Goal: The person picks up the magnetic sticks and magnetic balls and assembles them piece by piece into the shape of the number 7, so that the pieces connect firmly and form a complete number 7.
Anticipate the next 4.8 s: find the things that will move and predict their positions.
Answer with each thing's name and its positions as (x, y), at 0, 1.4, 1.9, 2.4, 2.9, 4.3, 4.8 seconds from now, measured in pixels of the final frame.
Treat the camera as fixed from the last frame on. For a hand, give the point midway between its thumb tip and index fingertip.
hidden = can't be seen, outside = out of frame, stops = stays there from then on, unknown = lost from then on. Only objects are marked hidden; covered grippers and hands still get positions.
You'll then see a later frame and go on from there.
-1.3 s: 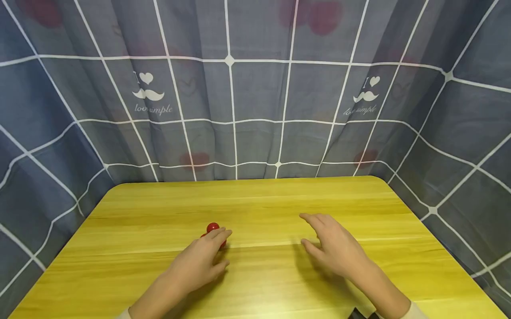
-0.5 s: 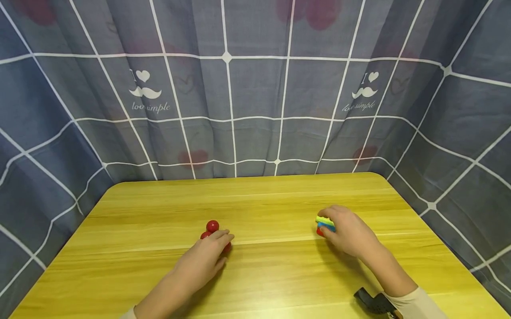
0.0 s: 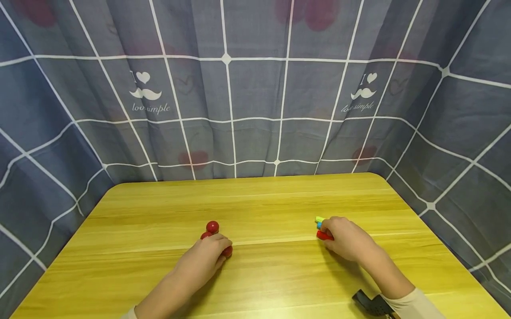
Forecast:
red magnetic ball: (227, 252) (226, 255) (226, 255) (228, 256) (228, 256) (227, 263) (223, 263)
red magnetic stick: (325, 236) (300, 246) (287, 248) (273, 253) (260, 257) (242, 261) (238, 262)
left hand: (223, 258) (223, 261) (223, 261) (226, 262) (226, 262) (225, 271) (221, 270)
right hand: (323, 243) (298, 251) (285, 253) (272, 257) (258, 261) (241, 266) (238, 256)

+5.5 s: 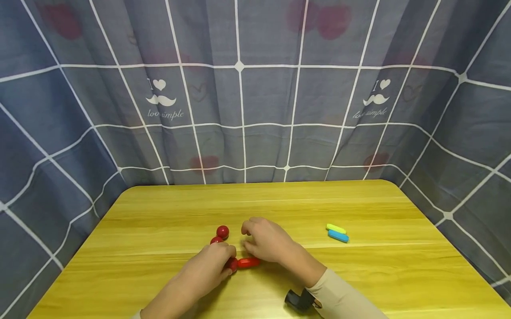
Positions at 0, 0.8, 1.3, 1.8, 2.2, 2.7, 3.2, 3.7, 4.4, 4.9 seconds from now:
red magnetic ball: (223, 232) (223, 232) (226, 232) (237, 232) (250, 233) (269, 242) (278, 252) (274, 260) stops
right hand: (242, 241) (225, 229) (221, 234) (232, 236) (246, 239) (266, 247) (273, 258) (270, 266) (271, 267) (292, 259)

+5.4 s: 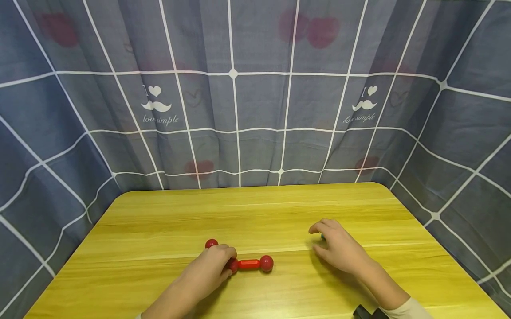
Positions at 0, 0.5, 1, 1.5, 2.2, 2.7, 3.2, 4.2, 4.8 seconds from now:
blue magnetic stick: (331, 237) (331, 237) (331, 240) (325, 249) (304, 263) (287, 280) (270, 286) (267, 281) (267, 281)
right hand: (311, 242) (330, 239) (329, 245) (321, 253) (302, 269) (284, 284) (271, 293) (280, 272) (319, 228)

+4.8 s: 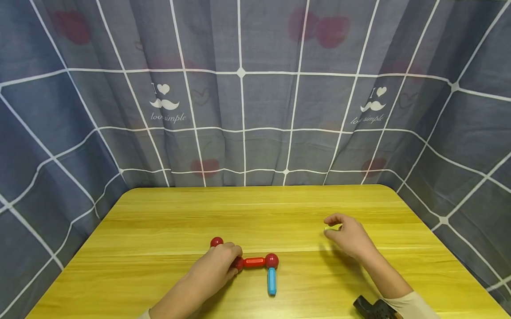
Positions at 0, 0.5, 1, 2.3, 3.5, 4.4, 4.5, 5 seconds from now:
yellow-green magnetic stick: (331, 230) (332, 231) (332, 234) (301, 258) (291, 294) (279, 309) (276, 308) (268, 308)
right hand: (324, 229) (332, 231) (328, 237) (298, 263) (290, 298) (282, 315) (281, 314) (276, 316)

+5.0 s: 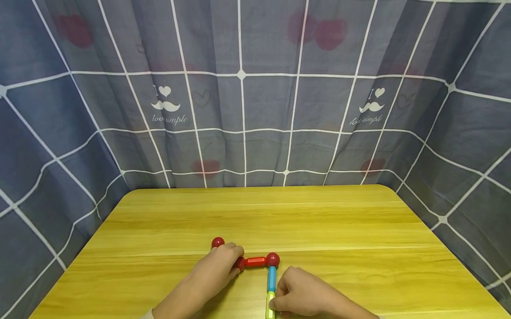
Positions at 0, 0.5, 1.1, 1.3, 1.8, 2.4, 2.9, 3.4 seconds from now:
red magnetic ball: (240, 264) (242, 261) (242, 261) (241, 260) (239, 255) stops
red magnetic ball: (218, 244) (218, 244) (218, 244) (218, 244) (218, 244) (219, 251) (233, 276) (249, 301)
red magnetic stick: (256, 262) (256, 262) (256, 262) (257, 259) (256, 254) stops
blue magnetic stick: (271, 279) (270, 277) (272, 269) (272, 267) (270, 262) (270, 260) stops
yellow-green magnetic stick: (270, 306) (266, 304) (265, 305) (264, 304) (263, 297) (263, 295) stops
left hand: (237, 272) (239, 269) (238, 265) (235, 257) (222, 245) (219, 255) (232, 283) (249, 309)
right hand: (277, 315) (270, 298) (259, 309) (258, 305) (258, 299) (258, 295) (258, 293) (259, 290)

